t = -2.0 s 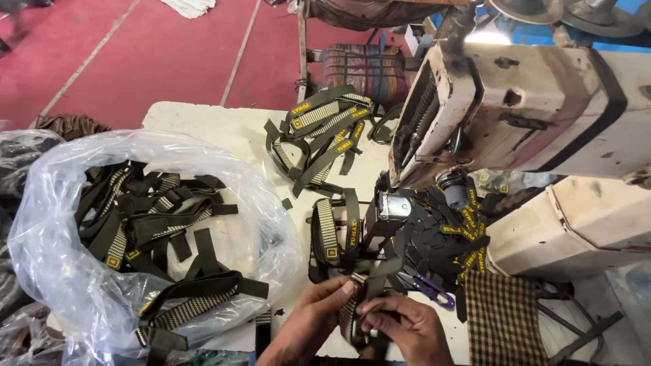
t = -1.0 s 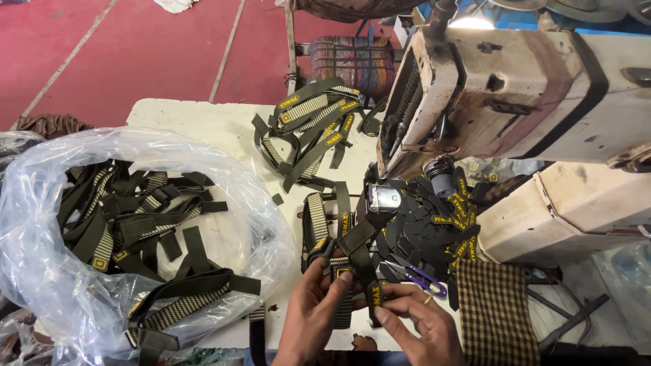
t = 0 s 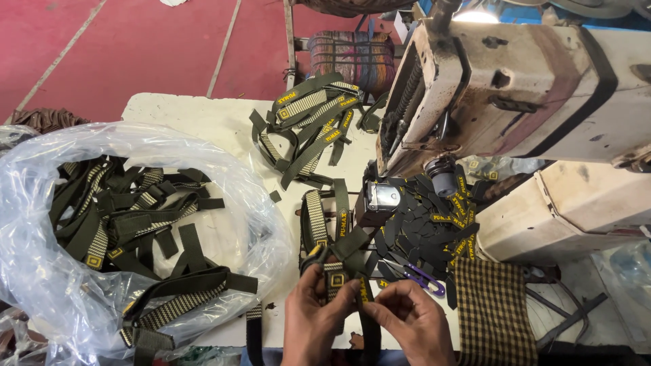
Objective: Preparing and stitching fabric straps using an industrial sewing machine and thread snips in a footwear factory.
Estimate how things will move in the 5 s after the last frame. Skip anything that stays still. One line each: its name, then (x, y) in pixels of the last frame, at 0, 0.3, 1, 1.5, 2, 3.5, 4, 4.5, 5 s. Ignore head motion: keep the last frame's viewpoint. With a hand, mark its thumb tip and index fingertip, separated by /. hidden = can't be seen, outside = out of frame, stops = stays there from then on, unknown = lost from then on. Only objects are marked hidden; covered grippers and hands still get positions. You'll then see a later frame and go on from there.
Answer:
olive sandal strap with checkered band: (341, 274) (339, 224) (345, 217) (346, 216) (346, 211) (364, 248) (369, 243) (356, 246) (356, 246)
olive sandal strap with checkered band: (322, 219) (322, 219) (322, 219) (322, 219) (322, 219) (322, 219) (322, 219) (322, 219) (324, 237)
purple thread snips: (415, 276) hidden hidden hidden hidden (411, 274) (412, 277) (441, 277) (391, 268)
black label with yellow lettering: (364, 291) (356, 236) (364, 218) (366, 210) (365, 198) hidden (365, 203) (360, 207) (360, 207)
left hand: (354, 287)/(347, 273) (345, 229)/(338, 219) (357, 214)/(351, 210) (355, 210)/(355, 203) (352, 196)/(352, 196) (358, 199)/(362, 194) (357, 214)/(358, 198) (307, 219)/(337, 236) (332, 237)/(343, 226)
right hand: (371, 311)/(378, 306) (367, 257)/(370, 251) (369, 241)/(371, 220) (365, 270)/(372, 234) (374, 266)/(378, 234) (412, 286)/(420, 272) (410, 286)/(417, 273) (452, 281)/(439, 268) (390, 293)/(398, 261)

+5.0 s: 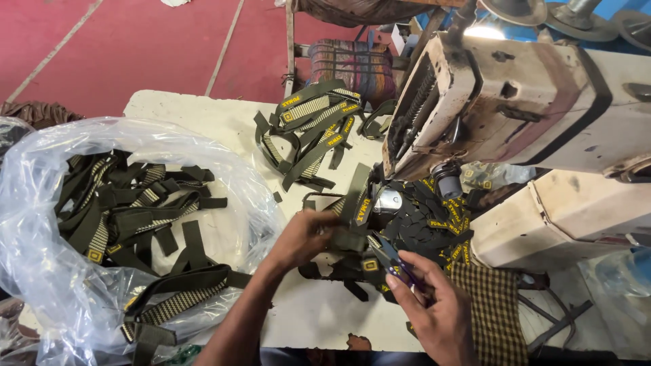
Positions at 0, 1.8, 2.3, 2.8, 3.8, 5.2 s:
olive sandal strap with checkered band: (366, 244) (366, 244) (366, 244) (366, 244) (359, 263) (414, 212)
olive sandal strap with checkered band: (331, 232) (271, 149) stops
purple thread snips: (395, 264) (424, 279) (427, 277) (425, 279) (421, 273) (421, 273)
right hand: (393, 288)/(401, 258) (415, 289)/(427, 274) (416, 285)/(428, 270) (416, 287)/(428, 271) (386, 285)/(374, 243) (433, 237)/(449, 208)

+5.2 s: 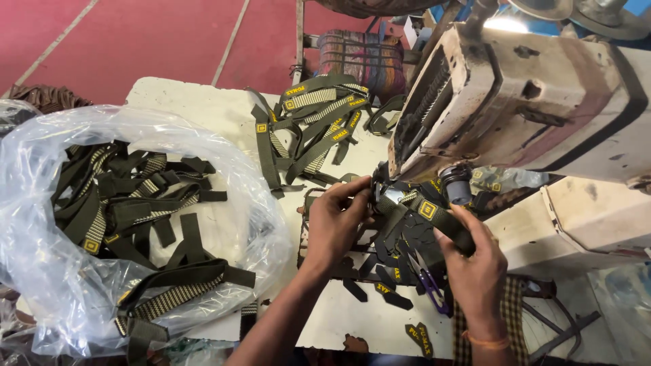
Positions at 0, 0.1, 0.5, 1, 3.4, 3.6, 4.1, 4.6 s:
olive sandal strap with checkered band: (419, 213) (421, 212) (419, 208) (407, 208) (328, 226) stops
olive sandal strap with checkered band: (175, 291) (175, 291) (175, 291) (175, 291) (186, 287) (187, 291) (326, 287) (387, 318)
purple thread snips: (429, 283) (429, 283) (429, 283) (418, 266) (426, 274) stops
left hand: (366, 194)/(374, 183) (364, 193)/(369, 181) (362, 191)/(366, 181) (363, 191)/(372, 185) (197, 270)/(180, 251) (180, 275)/(178, 280) (296, 325)/(299, 279) (362, 329)/(368, 306)
right hand: (438, 239)/(454, 208) (436, 245)/(464, 217) (399, 280)/(428, 259) (402, 277)/(422, 257) unknown

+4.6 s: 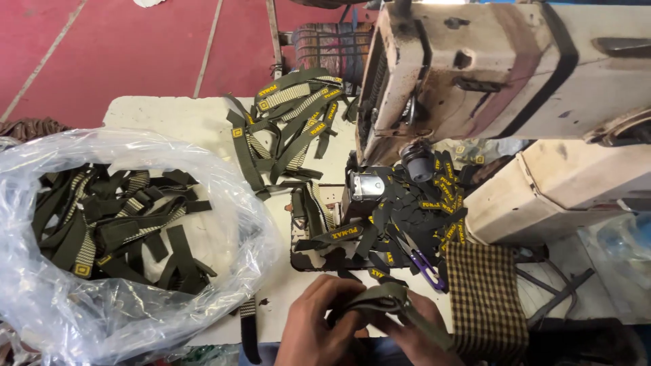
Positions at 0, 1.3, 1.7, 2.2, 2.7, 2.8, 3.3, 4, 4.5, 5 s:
olive sandal strap with checkered band: (320, 222) (320, 222) (310, 201) (306, 187) (321, 168) (317, 171) stops
olive sandal strap with checkered band: (376, 303) (365, 310) (375, 314) (393, 294) (382, 286) (387, 279) (380, 274) (335, 281) (325, 271) (327, 272)
black label with yellow lettering: (344, 234) (344, 234) (313, 205) (313, 197) (335, 165) (338, 176) stops
black label with yellow lettering: hidden hidden hidden hidden hidden hidden hidden (425, 206) (402, 257) (352, 288)
left hand: (357, 317)/(362, 294) (345, 315)/(356, 296) (326, 238)/(290, 198) (301, 202)/(281, 183) (301, 184)/(308, 146) (301, 189)/(303, 166) (377, 313)/(359, 284) (331, 282)/(342, 269) (327, 269)/(340, 268) (336, 279)/(339, 280)
right hand: (371, 323)/(368, 292) (406, 323)/(404, 306) (416, 330)/(410, 310) (422, 310)/(416, 294) (412, 305)/(407, 286) (417, 302)/(411, 284) (403, 289)/(396, 272) (429, 208)/(426, 199) (407, 268)/(402, 247) (362, 303)/(362, 293)

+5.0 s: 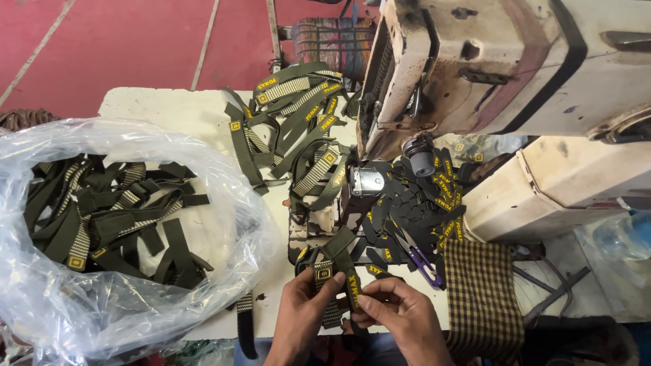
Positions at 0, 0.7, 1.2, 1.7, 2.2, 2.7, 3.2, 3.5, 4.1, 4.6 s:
olive sandal strap with checkered band: (331, 274) (330, 275) (325, 275) (326, 272) (321, 251) (329, 194) (333, 195) (327, 191) stops
black label with yellow lettering: (354, 290) (353, 292) (348, 289) (347, 288) (343, 266) (352, 204) (351, 203) (350, 196) (343, 181) (336, 169)
left hand: (339, 281)/(342, 282) (345, 286)/(345, 283) (340, 282)/(337, 281) (339, 281)/(336, 280) (335, 261)/(333, 257) (345, 194)/(345, 192) (345, 205)/(345, 196) (342, 197)/(342, 193) (339, 184)/(340, 181) (335, 191)/(332, 182)
right hand: (365, 305)/(364, 295) (362, 305)/(360, 294) (375, 296)/(366, 290) (359, 305)/(359, 295) (355, 287)/(353, 275) (362, 224)/(364, 214) (356, 230)/(359, 211) (353, 238)/(356, 208) (370, 234)/(369, 206) (393, 211)/(390, 195)

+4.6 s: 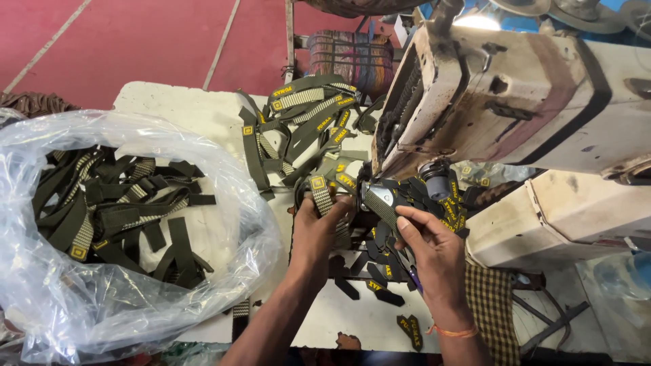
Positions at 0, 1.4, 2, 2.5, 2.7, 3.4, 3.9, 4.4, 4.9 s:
olive sandal strap with checkered band: (336, 171) (336, 171) (336, 171) (328, 191) (316, 179) (307, 86) (248, 74) hidden hidden
olive sandal strap with checkered band: (341, 203) (365, 254) (342, 258) (342, 258) (342, 258) (342, 258) (362, 252) (367, 268) (386, 250)
purple thread snips: (413, 272) (421, 285) (436, 286) (402, 287) (372, 276) (379, 267) (418, 269) hidden hidden
black label with yellow lettering: (347, 182) hidden (351, 212) (351, 212) (351, 212) (351, 212) (359, 208) (357, 213) hidden
left hand: (344, 204)/(340, 193) (352, 203)/(356, 193) (321, 212)/(323, 207) (332, 194)/(339, 178) (320, 197)/(327, 179) (302, 149)/(321, 131) (352, 218)/(352, 199) (353, 223)/(353, 207) (353, 204)/(351, 188)
right hand: (399, 228)/(397, 211) (408, 293)/(416, 276) (443, 283)/(442, 273) (397, 286)/(406, 258) (368, 259)/(378, 229) (373, 255)/(385, 227) (412, 274)/(414, 259) (391, 298)/(379, 266) (400, 292)/(407, 248)

